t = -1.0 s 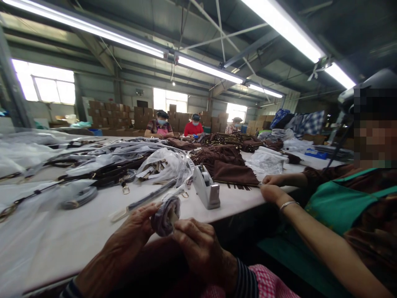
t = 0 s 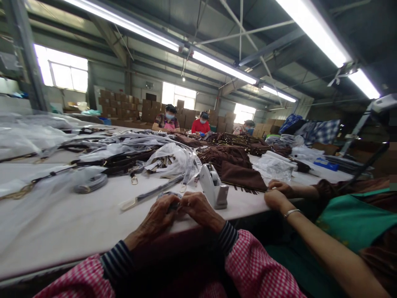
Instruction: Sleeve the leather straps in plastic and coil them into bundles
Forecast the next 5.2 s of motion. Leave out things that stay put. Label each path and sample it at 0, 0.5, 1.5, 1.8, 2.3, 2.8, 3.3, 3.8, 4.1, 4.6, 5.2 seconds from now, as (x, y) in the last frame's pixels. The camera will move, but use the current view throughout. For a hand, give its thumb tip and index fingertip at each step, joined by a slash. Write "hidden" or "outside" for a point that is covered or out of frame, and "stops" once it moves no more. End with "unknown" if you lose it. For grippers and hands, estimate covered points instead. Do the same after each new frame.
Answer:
coiled strap in plastic sleeve: (176, 204) (174, 200) (171, 198) (169, 201) (165, 194) (172, 193) (174, 193) (173, 190) (170, 189) (167, 186) (166, 186)
piece of clear tape: hidden hidden hidden hidden hidden hidden hidden (224, 193) (220, 203) (169, 190) (165, 187)
left hand: (176, 208)/(180, 207) (177, 209)/(177, 190) (176, 210)/(176, 211) (173, 207)/(169, 210) (164, 195)/(165, 197) (171, 198)/(169, 199) (172, 198)/(170, 199) (171, 193)/(168, 196) (168, 190)/(166, 194) (167, 190)/(165, 194) (165, 190)/(162, 194)
right hand: (180, 209)/(179, 211) (177, 209)/(176, 206) (178, 205)/(177, 208) (180, 206)/(175, 207) (182, 206)/(168, 191) (221, 179)/(220, 179) (223, 183)/(224, 184) (224, 193)/(229, 197) (215, 201)/(222, 205) (166, 189)/(174, 197) (164, 186)/(173, 195)

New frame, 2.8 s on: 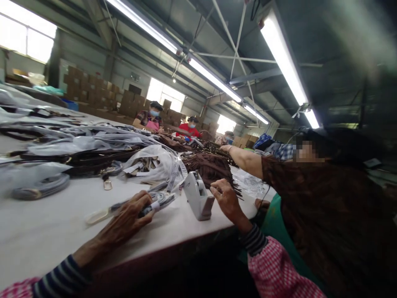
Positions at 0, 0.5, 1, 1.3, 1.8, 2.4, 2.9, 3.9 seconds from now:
coiled strap in plastic sleeve: (156, 204) (157, 203) (157, 200) (154, 198) (152, 196) (151, 195) (147, 208) (153, 95)
piece of clear tape: hidden hidden (210, 204) (205, 215) (153, 200) (149, 197) hidden hidden
left hand: (155, 209)/(152, 210) (155, 209)/(152, 211) (156, 204)/(150, 206) (153, 200)/(149, 205) (151, 200)/(147, 204) (149, 200)/(145, 204) (148, 199)/(146, 207) (135, 185)/(132, 198)
right hand: (209, 190)/(207, 189) (210, 193)/(210, 195) (210, 205)/(214, 208) (202, 212)/(207, 217) (151, 199)/(158, 208) (149, 196)/(156, 206) (155, 201)/(156, 200) (137, 134)/(137, 127)

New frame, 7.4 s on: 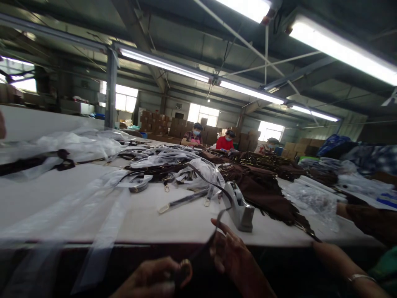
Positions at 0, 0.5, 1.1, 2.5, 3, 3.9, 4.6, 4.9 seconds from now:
brown leather strap with gold clasps: (214, 232) (174, 193) (190, 186) (193, 190) stops
long clear plastic sleeve: hidden hidden (104, 217) (166, 224) (156, 217) (184, 256) (212, 256) (214, 258)
left hand: (181, 282)/(188, 282) (182, 175)/(180, 174) (138, 187)/(139, 186) (150, 182)/(150, 178) (168, 191)/(167, 181) (190, 243)/(196, 237) (223, 261)/(221, 269) (222, 255)/(212, 264)
right hand: (226, 233)/(212, 220) (160, 233)/(151, 238) (183, 203)/(181, 198) (219, 254)/(217, 243) (219, 258)/(219, 254) (190, 278)/(192, 284) (213, 241)/(220, 254) (215, 242)/(220, 253)

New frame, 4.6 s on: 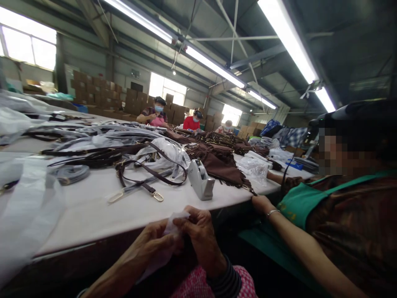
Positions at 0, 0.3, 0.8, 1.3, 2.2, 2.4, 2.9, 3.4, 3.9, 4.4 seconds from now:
brown leather strap with gold clasps: (149, 172) (149, 172) (151, 169) (148, 182) (175, 222) (188, 186) (177, 180) (177, 179) (186, 180) (202, 181)
long clear plastic sleeve: (171, 232) (174, 233) (132, 195) (133, 219) (134, 294) (133, 277) (149, 262) (150, 260) (157, 253) (159, 258)
left hand: (182, 233)/(181, 239) (182, 228)/(173, 238) (138, 188)/(137, 199) unknown
right hand: (171, 219)/(180, 228) (175, 219)/(181, 227) (146, 184)/(150, 185) (156, 197)/(154, 203) (176, 218)/(173, 222) (192, 177)/(192, 183) (185, 160)/(190, 165) (185, 162)/(189, 167) (195, 163)/(199, 167) (205, 168)/(206, 165)

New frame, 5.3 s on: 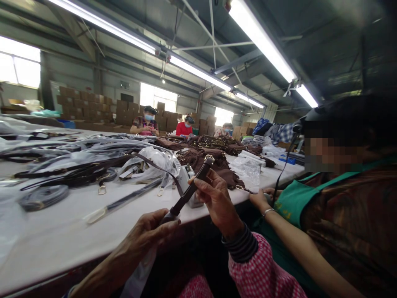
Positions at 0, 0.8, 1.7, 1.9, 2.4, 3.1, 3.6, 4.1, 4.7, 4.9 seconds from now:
brown leather strap with gold clasps: (196, 182) (184, 192) (180, 194) (185, 195) (180, 196) (200, 204) (181, 192) (186, 166) (182, 157) (182, 157)
long clear plastic sleeve: (148, 258) (129, 277) (133, 274) (143, 256) (141, 262) (156, 252) (141, 262) (134, 255) (124, 256) (116, 251)
left hand: (181, 222)/(176, 230) (162, 258)/(164, 248) (174, 253)/(171, 239) (172, 247)/(164, 257) (174, 260)/(153, 265) (176, 271)/(165, 268) (179, 244)/(164, 254) (190, 208)/(173, 218) (191, 189)/(180, 197) (170, 191)/(177, 189)
right hand: (195, 180)/(198, 177) (185, 187)/(186, 180) (174, 199)/(177, 193) (177, 208)/(177, 200) (168, 209)/(171, 203) (185, 250)/(182, 240) (165, 214)/(167, 208) (173, 176)/(176, 172) (169, 170)/(171, 170) (171, 165)/(176, 168)

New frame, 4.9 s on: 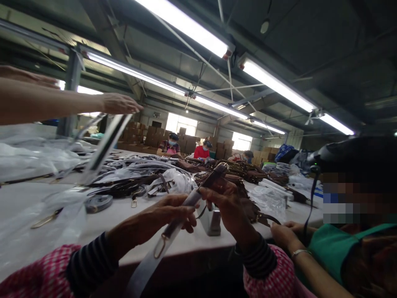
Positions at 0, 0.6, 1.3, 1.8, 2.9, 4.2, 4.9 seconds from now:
brown leather strap with gold clasps: (207, 182) (198, 189) (192, 177) (193, 186) (192, 184) (172, 175) (180, 153)
long clear plastic sleeve: (159, 250) (140, 244) (159, 225) (157, 241) (155, 245) (137, 246) (128, 223)
left hand: (198, 208)/(201, 209) (188, 195)/(189, 211) (193, 171)/(194, 187) (196, 211)/(189, 213) (200, 197)/(186, 213) (185, 199)/(177, 203) (182, 174)/(161, 180)
right hand: (200, 188)/(203, 190) (206, 169)/(201, 175) (197, 159)/(192, 163) (192, 185)/(190, 179) (188, 184)/(184, 183) (165, 174)/(154, 177) (194, 120)/(178, 121)

